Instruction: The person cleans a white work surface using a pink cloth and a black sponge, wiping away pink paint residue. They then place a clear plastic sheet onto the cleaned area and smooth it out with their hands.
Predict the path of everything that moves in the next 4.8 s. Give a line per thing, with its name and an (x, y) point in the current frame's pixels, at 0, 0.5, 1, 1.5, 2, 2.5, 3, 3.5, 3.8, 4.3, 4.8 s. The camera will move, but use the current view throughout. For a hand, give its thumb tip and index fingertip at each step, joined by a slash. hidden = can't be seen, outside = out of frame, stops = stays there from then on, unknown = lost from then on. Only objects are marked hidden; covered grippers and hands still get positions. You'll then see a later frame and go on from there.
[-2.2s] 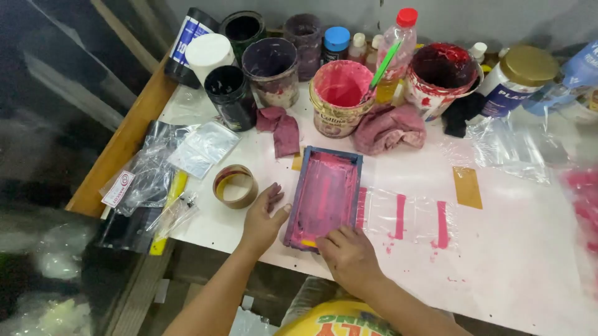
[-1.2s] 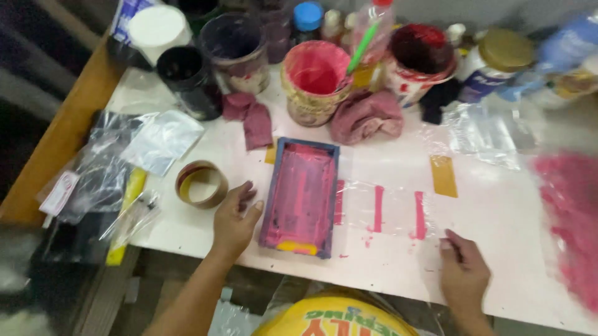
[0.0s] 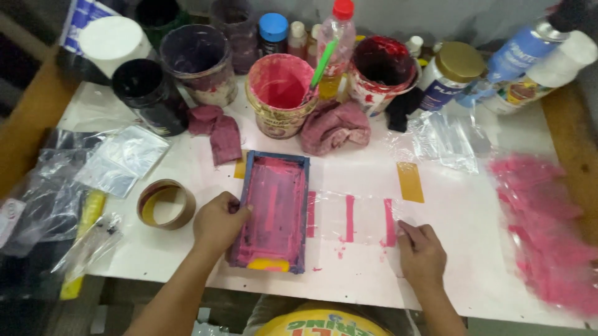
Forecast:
blue screen-printing frame with pink ink: (272, 211) (274, 213) (274, 209) (190, 197) (177, 198) (181, 200) (179, 203) (169, 206) stops
yellow squeegee: (269, 265) (271, 265) (256, 260) (168, 260) (153, 255) (155, 256) (153, 259) (145, 262) stops
left hand: (249, 206)/(240, 209) (245, 206)/(244, 210) (243, 203)/(243, 207) (151, 193)/(146, 201) (136, 190)/(135, 197) (140, 191)/(138, 196) (137, 171)/(115, 162) (262, 205)/(256, 193) (251, 191)/(250, 182) (262, 189)/(264, 183) (260, 187)/(260, 191)
right hand: (404, 234)/(401, 223) (405, 233)/(403, 222) (404, 230)/(403, 221) (405, 231)/(402, 222) (408, 229)/(406, 220) (408, 229)/(405, 220) (406, 230)/(405, 220) (415, 221)/(412, 212) (412, 211)/(408, 201) (407, 211)/(403, 201) (408, 212)/(404, 208)

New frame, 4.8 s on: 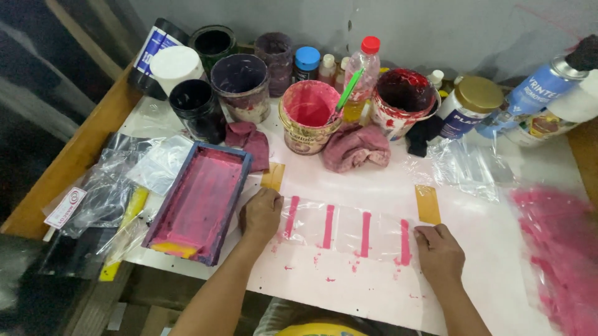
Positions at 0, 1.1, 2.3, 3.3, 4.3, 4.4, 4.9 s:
clear plastic sheet with pink stripes: (347, 231) (348, 231) (403, 246) outside hidden hidden hidden
small dark pink cloth: (258, 150) (258, 150) (258, 150) (258, 150) (258, 150) (258, 150) (262, 166)
left hand: (279, 198)/(279, 202) (278, 196)/(277, 202) (341, 186)/(341, 182) (553, 177)/(569, 165) (292, 210)/(284, 194) (294, 200)/(273, 177) (316, 188)/(273, 172)
right hand: (421, 235)/(418, 231) (423, 235)/(419, 236) (476, 285)/(469, 279) outside (434, 269)/(444, 253) (432, 271)/(441, 253) (439, 276)/(445, 256)

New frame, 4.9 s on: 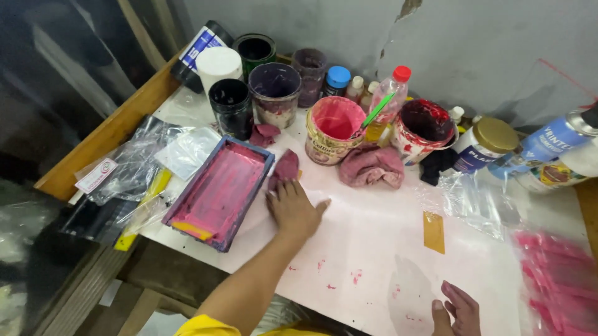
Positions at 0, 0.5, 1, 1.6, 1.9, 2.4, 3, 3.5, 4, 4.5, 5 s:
small dark pink cloth: (285, 171) (323, 225) (397, 297) (304, 261) (449, 333) (280, 244) (288, 259) (286, 257) (299, 254) (314, 257) (303, 263)
left hand: (330, 200)/(291, 179) (304, 259)/(299, 233) (289, 254)/(284, 230) (280, 261)/(278, 223) (279, 259)/(280, 225) (270, 264)/(272, 232) (286, 263)/(284, 245) (277, 255)/(278, 240) (279, 263)/(279, 261) (284, 268)/(298, 246) (267, 251)/(272, 244)
right hand: (438, 303)/(446, 286) (329, 236)/(331, 212) (384, 330)/(394, 293) (287, 306)/(290, 259) outside/(454, 335) (274, 274)/(271, 240) (295, 258)/(299, 253) (289, 255)/(294, 255) (341, 285)/(334, 273) (342, 269)/(333, 269) (296, 272)/(293, 253)

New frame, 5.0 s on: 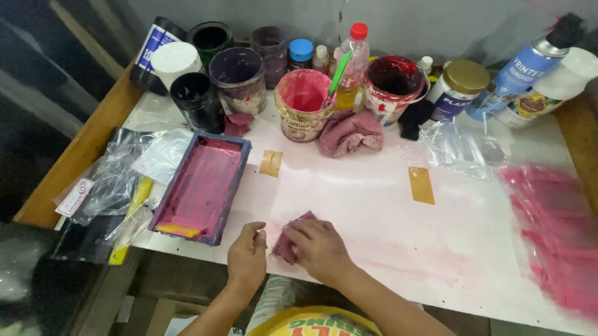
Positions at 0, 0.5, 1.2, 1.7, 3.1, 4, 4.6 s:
small dark pink cloth: (293, 237) (468, 285) (334, 264) (281, 236) (256, 128) stops
black sponge cloth: (415, 119) (415, 119) (415, 119) (415, 119) (409, 121) (386, 242) (379, 262)
left hand: (261, 234)/(265, 226) (272, 236)/(261, 217) (259, 260)/(249, 213) (252, 258)/(248, 213) (274, 247)/(262, 211) (265, 253)/(255, 212) (262, 259)/(252, 214)
right hand: (293, 248)/(286, 230) (449, 299)/(467, 274) (328, 305)/(324, 259) (276, 268)/(271, 230) (403, 133)/(415, 121) (375, 265)/(393, 232) (371, 293)/(382, 251)

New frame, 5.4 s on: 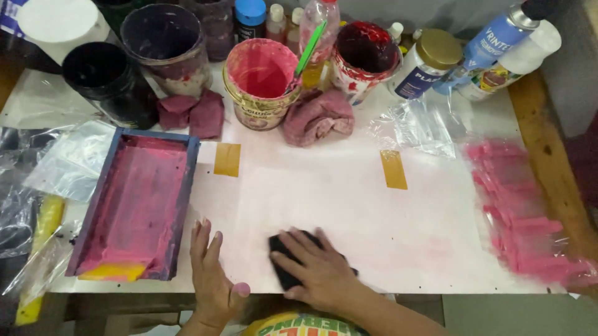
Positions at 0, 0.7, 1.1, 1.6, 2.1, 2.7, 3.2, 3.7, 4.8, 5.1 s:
black sponge cloth: (301, 259) (274, 200) (362, 254) (298, 237) (279, 260) (402, 120) (376, 105) stops
left hand: (243, 290)/(219, 235) (251, 282)/(225, 230) (252, 283)/(228, 230) (252, 290)/(224, 232) (242, 294)/(219, 236) (253, 280)/(229, 228) (259, 275)/(233, 227) (289, 264)/(269, 225) (289, 250)/(271, 224) (289, 252)/(272, 226)
right hand: (284, 297)/(274, 254) (249, 217)/(248, 178) (351, 286)/(349, 247) (281, 256)/(276, 216) (269, 290)/(255, 277) (405, 96)/(407, 101) (456, 116)/(455, 110) (371, 156)/(376, 142) (374, 161)/(373, 144) (381, 159)/(378, 144)

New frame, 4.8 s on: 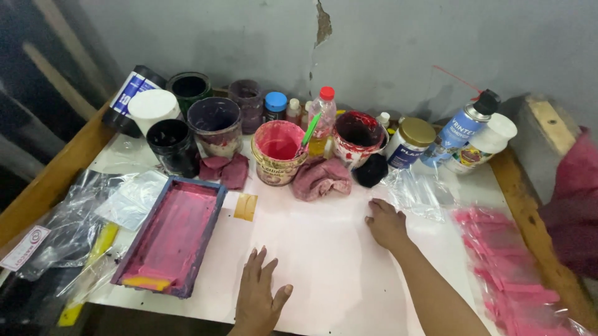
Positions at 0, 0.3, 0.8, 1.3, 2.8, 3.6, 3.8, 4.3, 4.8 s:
plain clear plastic sheet: (397, 198) (397, 198) (368, 225) (351, 246) (341, 266) (325, 265) (321, 260) (322, 253) (325, 253)
left hand: (288, 285)/(276, 262) (288, 286)/(276, 263) (313, 280)/(307, 255) (308, 264)/(311, 271) (288, 282)/(290, 279) (270, 254)/(268, 244) (264, 248)/(261, 238) (259, 247)/(258, 238) (259, 243)/(257, 241)
right hand: (370, 217)/(370, 203) (376, 216)/(375, 203) (351, 264)/(354, 238) (327, 289)/(329, 264) (395, 243)/(403, 237) (392, 283)/(391, 273) (389, 279)/(386, 271) stops

